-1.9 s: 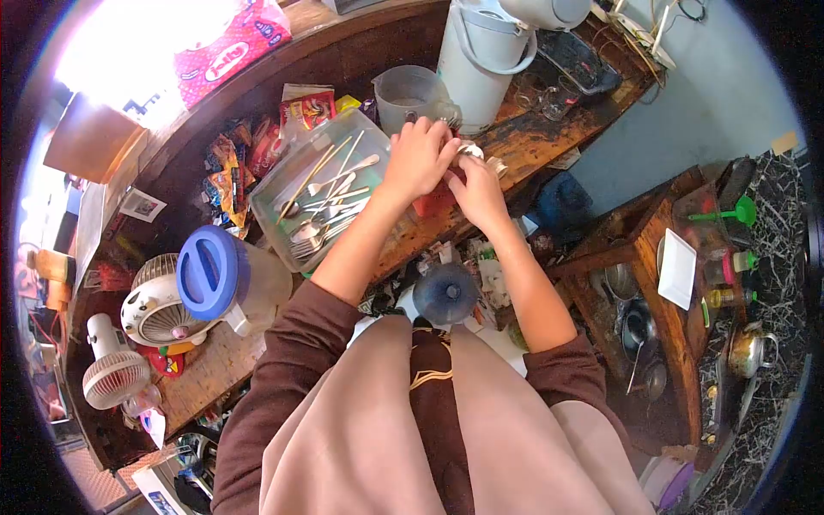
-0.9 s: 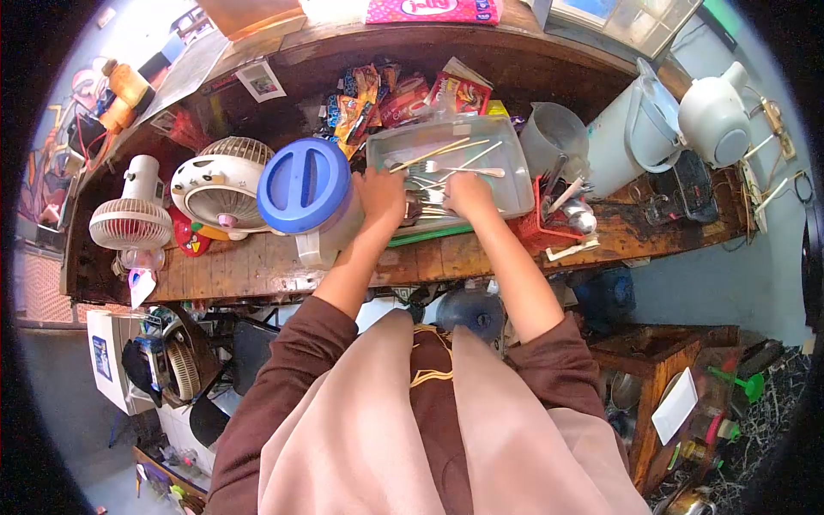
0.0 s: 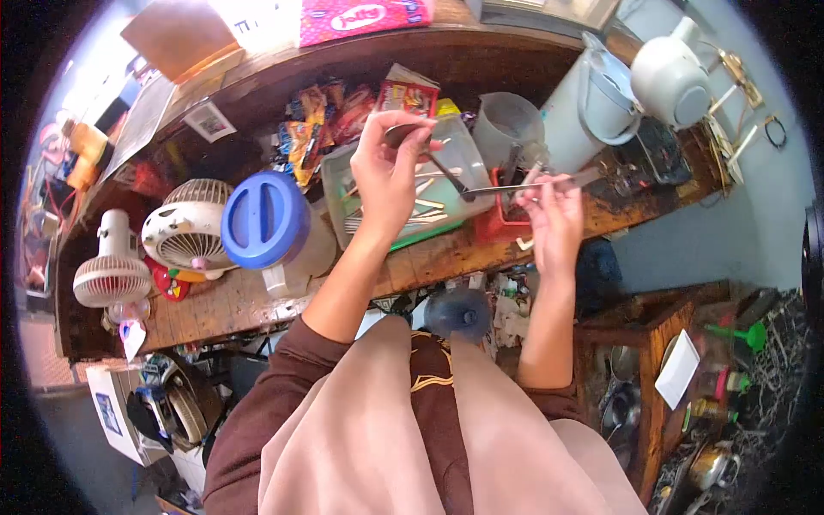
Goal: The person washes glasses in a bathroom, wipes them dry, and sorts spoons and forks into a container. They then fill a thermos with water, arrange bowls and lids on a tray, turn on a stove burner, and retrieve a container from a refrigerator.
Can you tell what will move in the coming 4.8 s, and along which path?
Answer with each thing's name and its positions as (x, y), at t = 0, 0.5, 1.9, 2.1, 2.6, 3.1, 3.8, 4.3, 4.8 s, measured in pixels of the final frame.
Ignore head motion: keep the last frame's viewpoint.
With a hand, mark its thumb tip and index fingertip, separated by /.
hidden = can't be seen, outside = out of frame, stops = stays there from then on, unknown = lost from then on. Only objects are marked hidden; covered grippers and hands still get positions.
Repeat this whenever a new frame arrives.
metal spoon: hidden hidden (372, 193) (389, 189) (489, 146) hidden hidden hidden hidden
metal fork: hidden hidden hidden (432, 178) (589, 189) hidden hidden hidden hidden
wooden chopstick: hidden hidden hidden hidden hidden hidden hidden (399, 169) (502, 130)
wooden chopstick: hidden hidden hidden hidden hidden hidden hidden (427, 168) (533, 192)
left hand: (422, 129)/(419, 122) (553, 184)/(551, 179) (365, 194)/(360, 186) (370, 177)/(364, 170) (489, 122)/(484, 110) (543, 176)/(544, 168) (363, 181)/(365, 172) (360, 174)/(359, 174) (433, 122)/(429, 114)
right hand: (548, 183)/(550, 178) (544, 202)/(553, 189) (415, 195)/(418, 191) (455, 180)/(457, 180) (564, 195)/(568, 188) (534, 215)/(542, 207) (415, 188)/(408, 186) (408, 182)/(405, 178) (539, 193)/(542, 178)

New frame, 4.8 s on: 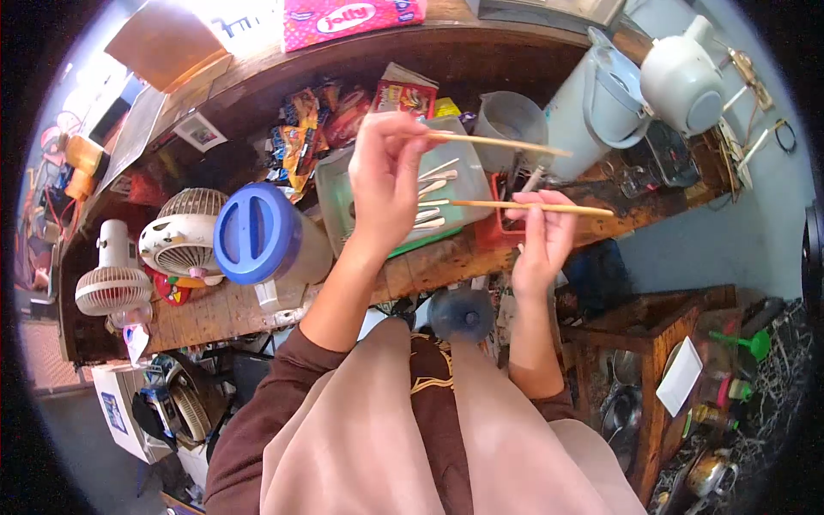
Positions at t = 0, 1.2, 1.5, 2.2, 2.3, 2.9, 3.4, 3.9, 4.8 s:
metal fork: hidden hidden hidden (379, 153) (426, 155) hidden hidden hidden hidden
metal fork: hidden hidden hidden (492, 154) (535, 161) (562, 212) hidden hidden hidden
left hand: (419, 135)/(415, 126) (358, 195)/(365, 184) (355, 198)/(350, 199) (378, 132)/(380, 123) (415, 118)/(414, 106) (558, 193)/(561, 180) (521, 225)/(511, 186) (353, 214)/(349, 210) (374, 175)/(360, 169)
right hand: (537, 207)/(541, 191) (439, 193)/(432, 182) (402, 182)/(398, 177) (490, 148)/(493, 151) (531, 157)/(533, 160) (551, 217)/(561, 217) (530, 233)/(536, 222) (391, 206)/(389, 199) (466, 164)/(478, 158)

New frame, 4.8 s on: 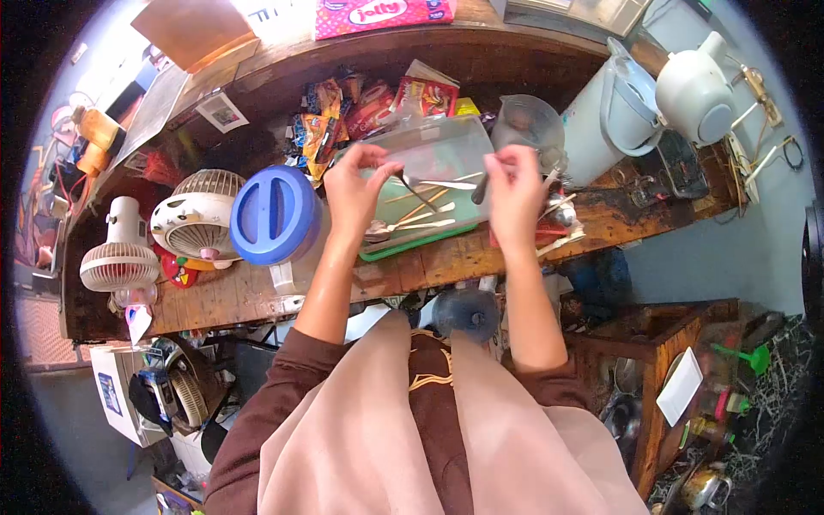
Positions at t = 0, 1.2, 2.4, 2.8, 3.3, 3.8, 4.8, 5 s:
metal spoon: (496, 161) (563, 217) hidden hidden hidden hidden hidden hidden
metal spoon: hidden hidden (404, 184) (475, 142) hidden hidden hidden hidden
metal fork: (438, 183) (438, 183) (457, 166) (617, 224) (576, 219) hidden hidden hidden
long gold spoon: (425, 203) (425, 203) (425, 203) (425, 203) (425, 203) (425, 203) (407, 173) (502, 143)
metal spoon and chopstick: hidden hidden hidden hidden (443, 208) (443, 208) (524, 169) (630, 228)
left hand: (397, 165)/(383, 159) (541, 222)/(560, 201) (390, 176)/(392, 167) (472, 91)/(487, 86) (559, 193)/(565, 193) (423, 193)/(420, 180) (405, 157)/(408, 150) (499, 133)/(504, 121)
right hand: (489, 160)/(500, 155) (569, 233)/(577, 219) (457, 179)/(464, 173) (604, 211)/(617, 216) (568, 221)/(578, 210) (498, 223)/(494, 200) (544, 148)/(531, 147) (636, 215)/(640, 212)

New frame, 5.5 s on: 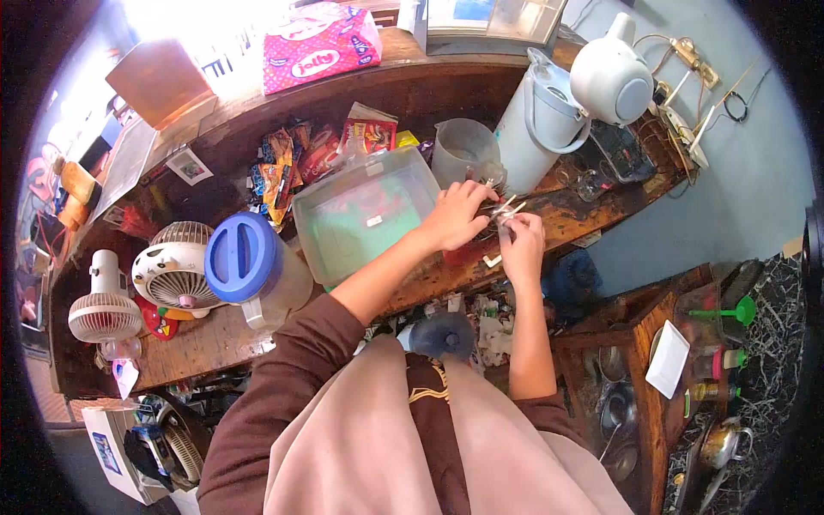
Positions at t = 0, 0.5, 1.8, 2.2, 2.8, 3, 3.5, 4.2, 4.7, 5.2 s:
pale blue thermos with white hinged lid: (541, 117) (541, 117) (541, 118) (582, 124) (635, 390) (590, 486) outside outside outside outside
red cutlery holder: (472, 239) (482, 225) (471, 207) (471, 207) (471, 207) (471, 207) (471, 207) hidden hidden hidden
left hand: (484, 220)/(490, 200) (478, 257)/(468, 237) (548, 88)/(547, 89) (594, 107)/(590, 77) (628, 398)/(681, 342) (575, 493)/(632, 460) outside outside outside outside
right hand: (509, 233)/(511, 213) (471, 247)/(500, 227) (561, 105)/(571, 128) (612, 124)/(609, 139) (606, 429)/(610, 411) (554, 512)/(563, 493) outside outside outside outside

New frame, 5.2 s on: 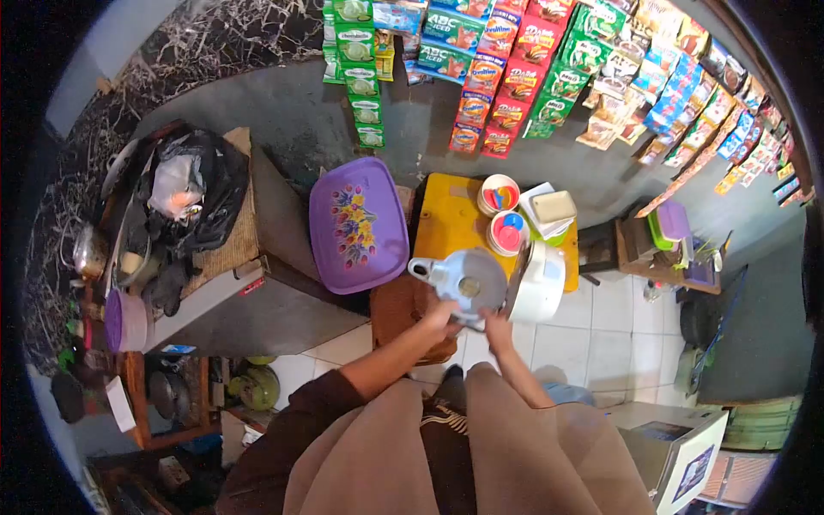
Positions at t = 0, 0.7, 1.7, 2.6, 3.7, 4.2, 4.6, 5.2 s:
pale blue thermos with white hinged lid: (469, 288) (461, 209) stops
clear glass bowl: (557, 262) (557, 262) (557, 262) (557, 262) (557, 262) (550, 270) (551, 269) (537, 305)
left hand: (457, 309)/(438, 286) (465, 221)/(444, 225) (471, 211)/(469, 216) (479, 257)/(470, 250) (532, 248)/(524, 247) (537, 277)/(535, 281) (539, 277)/(535, 277) (538, 306)/(525, 301)
right hand: (477, 313)/(483, 306) (478, 214)/(474, 206) (480, 209)/(479, 199) (533, 262)/(536, 253) (571, 244)/(569, 238) (561, 268)/(563, 262) (565, 271)/(567, 266) (572, 253)/(571, 250)

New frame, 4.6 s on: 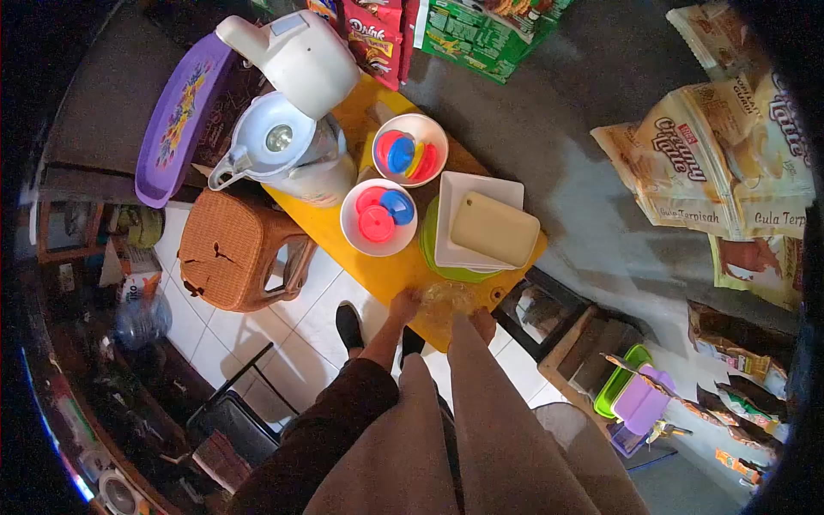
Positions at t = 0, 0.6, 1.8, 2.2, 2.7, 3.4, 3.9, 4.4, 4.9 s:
clear glass bowl: (442, 303) (344, 346) outside outside outside outside outside outside outside
left hand: (419, 299)/(416, 293) (345, 348)/(342, 325) outside outside outside outside outside outside outside
right hand: (455, 320)/(466, 316) (457, 322)/(463, 315) outside/(194, 514) outside unknown

